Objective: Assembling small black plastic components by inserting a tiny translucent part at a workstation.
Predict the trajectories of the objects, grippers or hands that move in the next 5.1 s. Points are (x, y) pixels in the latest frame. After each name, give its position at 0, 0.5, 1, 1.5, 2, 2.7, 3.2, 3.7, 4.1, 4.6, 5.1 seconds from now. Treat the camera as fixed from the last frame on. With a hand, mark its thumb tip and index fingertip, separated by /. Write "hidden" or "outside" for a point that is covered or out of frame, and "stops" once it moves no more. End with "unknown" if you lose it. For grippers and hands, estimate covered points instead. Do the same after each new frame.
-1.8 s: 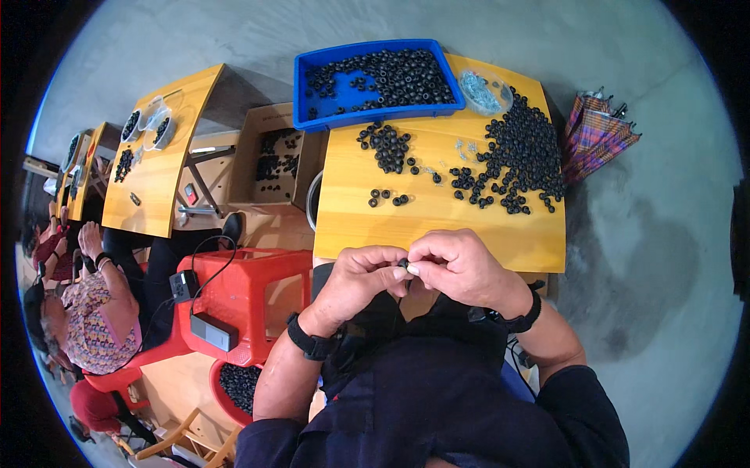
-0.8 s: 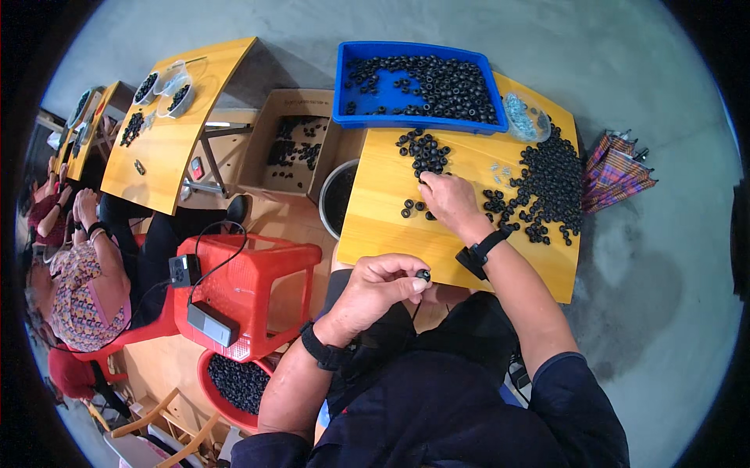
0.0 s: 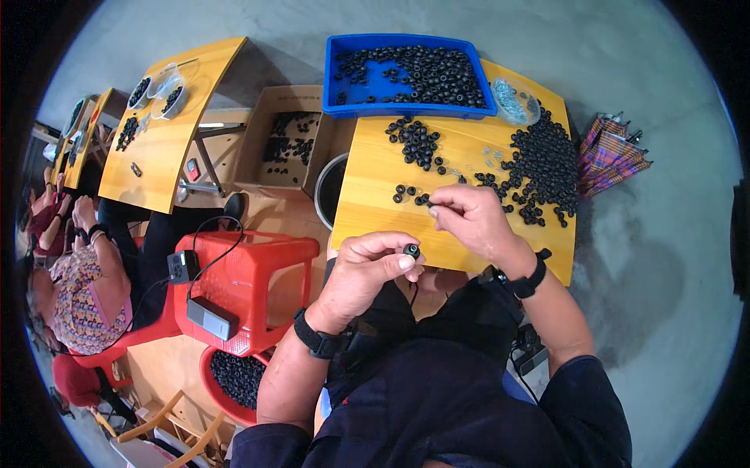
black plastic ring housing: (411, 250) (415, 251) (417, 253) (417, 255) (418, 257) (415, 255) (412, 267) (416, 269) (419, 280) stops
small black plastic plug: (430, 205) (430, 244) (425, 253) (423, 255) (422, 257) (420, 254) hidden hidden hidden hidden hidden
left hand: (409, 259)/(416, 246) (413, 260)/(419, 248) (417, 265)/(423, 250) (419, 265)/(424, 253) (421, 266)/(426, 257) (418, 263)/(424, 252) (416, 276)/(418, 266) (421, 278)/(425, 272) (425, 288)/(427, 282) stops
right hand: (437, 209)/(435, 207) (444, 247)/(434, 241) (438, 254)/(431, 248) (434, 254)/(424, 249) (432, 253)/(424, 255) (428, 247)/(420, 250) (423, 261)/(415, 263) (427, 269)/(418, 267) (431, 281)/(422, 279) (429, 273)/(421, 279) (429, 267)/(423, 291)

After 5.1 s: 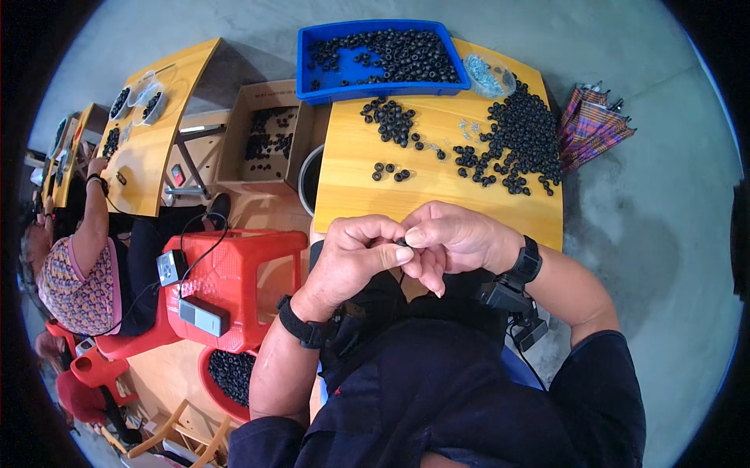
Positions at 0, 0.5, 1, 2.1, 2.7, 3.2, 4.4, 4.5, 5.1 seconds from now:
small black plastic piece: (441, 153) (441, 153) (441, 153) (441, 153) (458, 152) (465, 149) (490, 177) (489, 178) hidden
left hand: (406, 250)/(411, 244) (409, 255)/(415, 248) (410, 257)/(413, 245) (363, 190)/(358, 185) (364, 186)/(359, 184) (363, 185)/(359, 183) (360, 185)/(356, 183) (361, 185)/(357, 183) (367, 158)/(361, 156)
right hand: (411, 231)/(407, 258) (409, 241)/(410, 269) (405, 243)/(401, 264) (451, 158)/(460, 162) (457, 159)/(463, 160) (454, 166)/(458, 157) (487, 185)/(494, 165) (484, 185)/(490, 164) (464, 176)/(466, 167)

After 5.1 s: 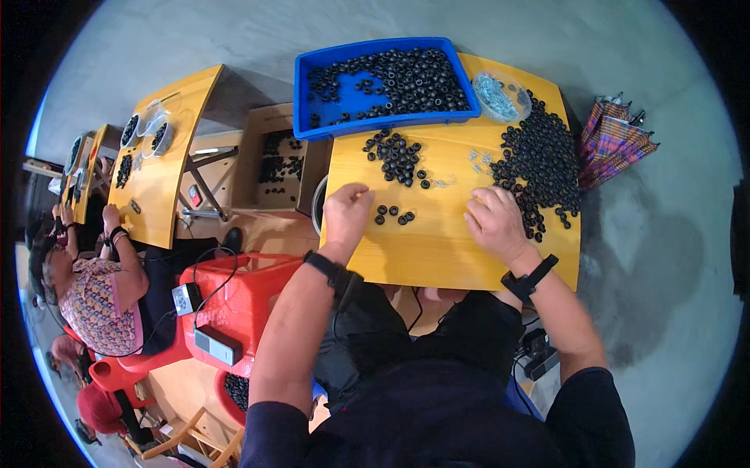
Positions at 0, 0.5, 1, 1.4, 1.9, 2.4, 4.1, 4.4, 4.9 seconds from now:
small black plastic plug: hidden (391, 176) (379, 189) (363, 196) (364, 218) (395, 231) (429, 214) stops
black plastic ring housing: (410, 216) (410, 216) (410, 216) (410, 216) (410, 216) (410, 216) (407, 214) (409, 216) (424, 244)
tiny translucent clip: hidden hidden hidden hidden hidden hidden (463, 190) (466, 200) (435, 242)
left hand: (372, 196)/(367, 193) (395, 183)/(388, 174) (378, 195)/(375, 189) (366, 201)/(364, 197) (367, 222)/(364, 218) (397, 235)/(396, 226) (408, 223)/(403, 211) (412, 223)/(408, 211) (426, 253)/(420, 240)
right hand: (473, 216)/(475, 207) (461, 256)/(462, 251) (425, 195)/(423, 169) (402, 194)/(401, 163) (453, 203)/(452, 193) (455, 225)/(458, 224) (464, 190)/(467, 190) (467, 200)/(468, 201) (444, 241)/(441, 237)

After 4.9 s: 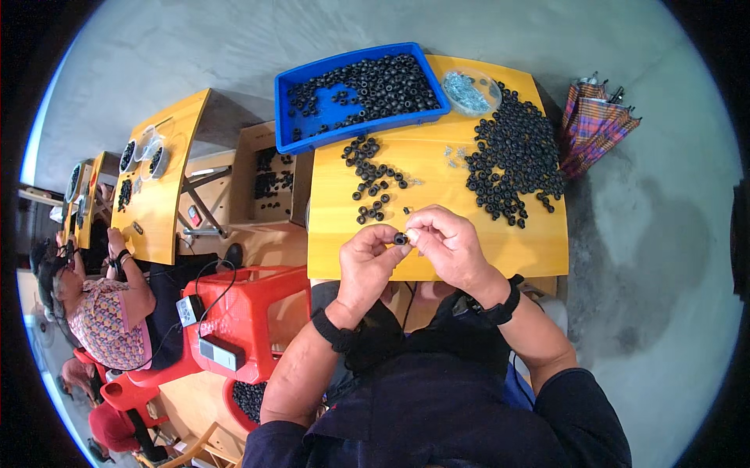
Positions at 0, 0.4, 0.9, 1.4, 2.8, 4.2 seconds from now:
small black plastic plug: (407, 211) (407, 211) (407, 211) (407, 211) (395, 250) (385, 268)
black plastic ring housing: (401, 239) (403, 254) (397, 268) (386, 278) (373, 273) hidden
tiny translucent clip: (408, 235) (409, 252) hidden hidden hidden hidden
left hand: (404, 247)/(397, 236) (406, 261)/(400, 248) (397, 274)/(402, 262) (393, 284)/(396, 276) (377, 277)/(382, 263) unknown
right hand: (416, 233)/(412, 230) (415, 251)/(415, 251) (407, 264)/(407, 261) (402, 284)/(394, 278) (402, 250)/(394, 247) (393, 263)/(385, 266)

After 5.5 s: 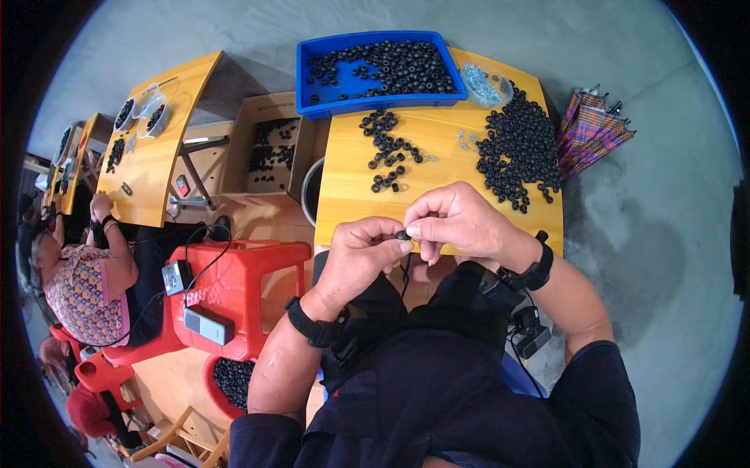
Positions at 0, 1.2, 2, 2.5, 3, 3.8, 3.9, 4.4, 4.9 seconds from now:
black plastic ring housing: (402, 235) (418, 246) (417, 264) (421, 274) hidden hidden hidden (454, 196) hidden
left hand: (407, 243)/(409, 233) (424, 252)/(427, 253) (426, 275)/(427, 267) (432, 287)/(435, 279) (426, 286)/(432, 281) (431, 279)/(435, 273) (431, 279)/(436, 273) (376, 220)/(370, 211) (373, 168)/(367, 157)
right hand: (412, 226)/(408, 232) (426, 236)/(421, 241) (428, 259)/(421, 259) (429, 268)/(427, 293) (416, 274)/(419, 297) (421, 264)/(438, 293) (426, 262)/(440, 294) (451, 199)/(462, 203) (465, 192)/(475, 192)

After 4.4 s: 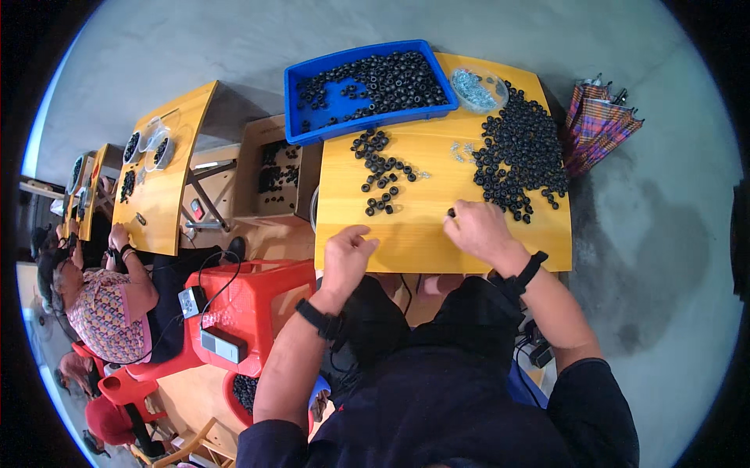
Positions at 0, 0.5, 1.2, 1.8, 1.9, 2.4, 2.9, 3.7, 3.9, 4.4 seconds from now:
black plastic ring housing: (371, 202) (368, 196) (363, 188) (357, 207) (359, 211) (356, 213) (352, 212) (355, 213) (354, 212) (364, 219)
tiny translucent clip: (425, 175) (425, 175) (425, 175) (436, 182) (438, 182) (439, 181) (445, 171) (430, 220) stops
left hand: (374, 243)/(368, 233) (370, 189)/(363, 179) (358, 187)/(359, 188) (354, 209)/(359, 208) (356, 214)/(361, 211) (350, 214)/(358, 214) (349, 214)/(355, 214) (353, 215)/(358, 212) (353, 215)/(356, 211) (359, 220)/(365, 217)
right hand: (447, 217)/(460, 219) (464, 207)/(475, 206) (437, 182)/(443, 182) (443, 185)/(448, 182) (447, 185)/(453, 180) (450, 183)/(452, 183) (449, 175)/(452, 176) (431, 227)/(445, 213) (430, 222)/(442, 219) (443, 232)/(454, 224)

